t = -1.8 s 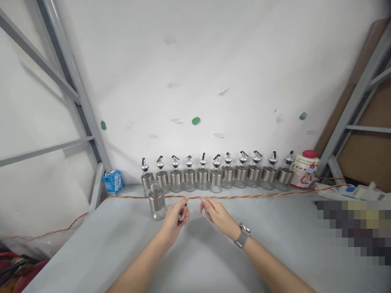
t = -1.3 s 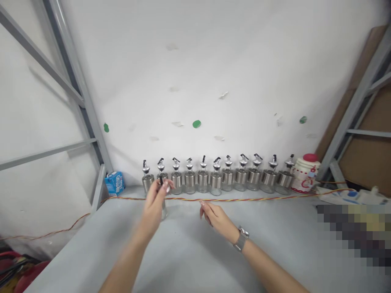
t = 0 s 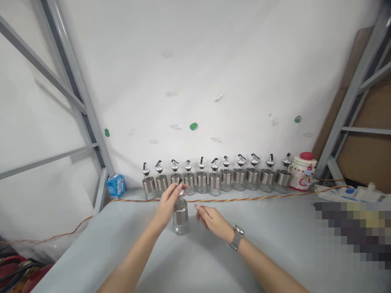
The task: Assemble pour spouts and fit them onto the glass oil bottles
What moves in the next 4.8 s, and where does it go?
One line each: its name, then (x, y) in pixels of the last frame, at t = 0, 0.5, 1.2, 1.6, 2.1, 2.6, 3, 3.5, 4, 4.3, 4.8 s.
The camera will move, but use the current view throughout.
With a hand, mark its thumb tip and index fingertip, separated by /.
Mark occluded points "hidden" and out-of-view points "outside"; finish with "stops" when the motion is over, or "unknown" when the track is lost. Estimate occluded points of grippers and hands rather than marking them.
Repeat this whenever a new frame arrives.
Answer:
glass oil bottle with steel sleeve: (181, 217) (191, 223) (192, 221) (193, 222) (193, 215) (194, 216) (194, 220) (195, 220) (195, 212) (191, 216) (194, 217)
chrome pour spout with black tip: (181, 188) (189, 193) (189, 193) (189, 196) (192, 191) (194, 192) (193, 194) (194, 196) (194, 189) (189, 193) (191, 194)
left hand: (181, 187)/(187, 188) (194, 194)/(199, 192) (195, 193)/(200, 192) (195, 195)/(200, 196) (198, 206)/(190, 185) (193, 201)/(191, 187) (197, 195)/(202, 192) (199, 198)/(203, 198) (192, 195)/(194, 187) (195, 203)/(193, 188) (195, 199)/(194, 189)
right hand: (198, 205)/(198, 222) (200, 204)/(197, 212) (187, 227)/(188, 201) (187, 227)/(188, 201) (193, 219)/(194, 196) (190, 222)/(194, 198) (188, 227)/(189, 202) (188, 229)/(194, 193) (188, 218)/(193, 200) (188, 226)/(191, 206) (187, 226)/(188, 206)

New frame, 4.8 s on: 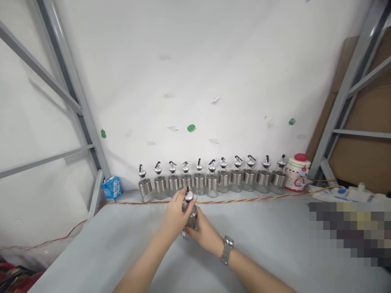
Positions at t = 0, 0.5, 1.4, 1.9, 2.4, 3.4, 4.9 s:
glass oil bottle with steel sleeve: (191, 219) (191, 220) (189, 219) (187, 221) (189, 222) (183, 221) (182, 220)
chrome pour spout with black tip: (189, 195) (190, 196) (187, 196) (185, 195) (185, 197) (181, 196) (181, 195)
left hand: (193, 201)/(191, 191) (194, 205)/(191, 191) (194, 202)/(191, 190) (190, 198)/(196, 193) (189, 198)/(194, 198) (187, 204)/(180, 194) (187, 224)/(181, 205)

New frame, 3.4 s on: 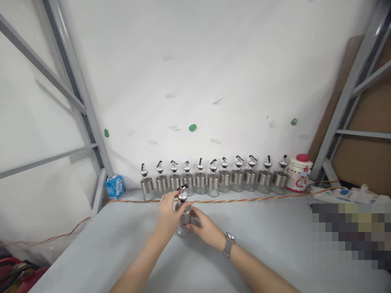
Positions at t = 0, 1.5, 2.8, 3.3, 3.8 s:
glass oil bottle with steel sleeve: (185, 219) (184, 218) (137, 187) stops
chrome pour spout with black tip: (183, 195) (182, 194) (132, 169) stops
left hand: (188, 203)/(182, 193) (188, 222)/(183, 203) (142, 185)/(135, 182) (138, 193)/(137, 188) (178, 211)/(182, 207)
right hand: (186, 227)/(185, 206) (187, 229)/(184, 210) (182, 245)/(180, 233) (199, 213)/(196, 201) (222, 187)/(226, 176)

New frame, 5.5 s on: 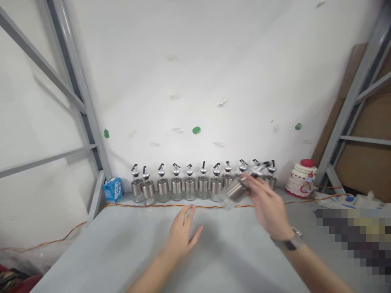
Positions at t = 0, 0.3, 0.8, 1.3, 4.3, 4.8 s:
glass oil bottle with steel sleeve: (236, 191) (197, 222) (195, 221) (197, 224) (173, 209) (180, 212)
chrome pour spout with black tip: (260, 169) (209, 194) (218, 207) (224, 207) (172, 186) (195, 197)
left hand: (197, 229)/(196, 208) (200, 236)/(197, 217) (187, 232)/(190, 213) (193, 234)/(193, 216) (178, 218)/(170, 201) (179, 218)/(177, 202)
right hand: (253, 183)/(247, 175) (208, 213)/(201, 206) (222, 198)/(227, 214) (212, 208)/(213, 217) outside/(237, 223) (200, 214)/(199, 203)

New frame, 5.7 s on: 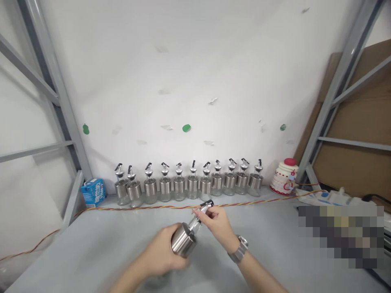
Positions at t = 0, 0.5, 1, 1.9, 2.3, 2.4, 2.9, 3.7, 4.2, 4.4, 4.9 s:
glass oil bottle with steel sleeve: (183, 241) (180, 249) (167, 254) (150, 207) stops
chrome pour spout with black tip: (205, 208) (201, 206) (204, 209) (192, 214) (183, 226) (180, 229) (181, 235) (182, 232) (180, 221) (185, 226) (181, 232)
black rubber spout stopper: hidden hidden hidden hidden (191, 236) (188, 239) (189, 242) (189, 238) (189, 225) (192, 228) (186, 235)
left hand: (186, 262)/(188, 241) (187, 259)/(187, 235) (168, 241)/(192, 253) (160, 207)/(144, 195) (180, 231)/(177, 210) (184, 235)/(182, 214) (180, 232)/(174, 228) (183, 229)/(176, 237) (179, 220)/(177, 228) (184, 227)/(182, 237) (181, 222)/(183, 238)
right hand: (195, 211)/(199, 222) (195, 207)/(192, 212) (195, 215)/(192, 214) (187, 217)/(186, 217) (184, 237)/(183, 234) (185, 243)/(184, 242) (185, 244)/(184, 244) (182, 244)/(182, 236) (191, 212)/(189, 235) (190, 212)/(190, 233) (184, 223)/(189, 238)

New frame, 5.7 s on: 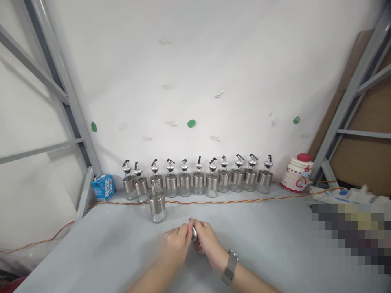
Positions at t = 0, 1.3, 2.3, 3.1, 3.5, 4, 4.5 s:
chrome pour spout with black tip: (193, 232) (193, 231) (191, 228) (191, 226) (188, 229) (192, 229) (174, 218)
black rubber spout stopper: hidden hidden (196, 229) (195, 228) (192, 229) (198, 232) (204, 206)
left hand: (189, 227)/(188, 236) (195, 233)/(188, 237) (187, 215)/(185, 239) (189, 217)/(188, 239) (185, 217)/(182, 242) (191, 228)/(189, 240) (175, 207)/(173, 230)
right hand: (190, 217)/(192, 232) (194, 221)/(197, 232) (196, 216)/(199, 233) (194, 215)/(197, 232) (193, 220)/(196, 233) (191, 219)/(195, 227) (205, 205)/(205, 209)

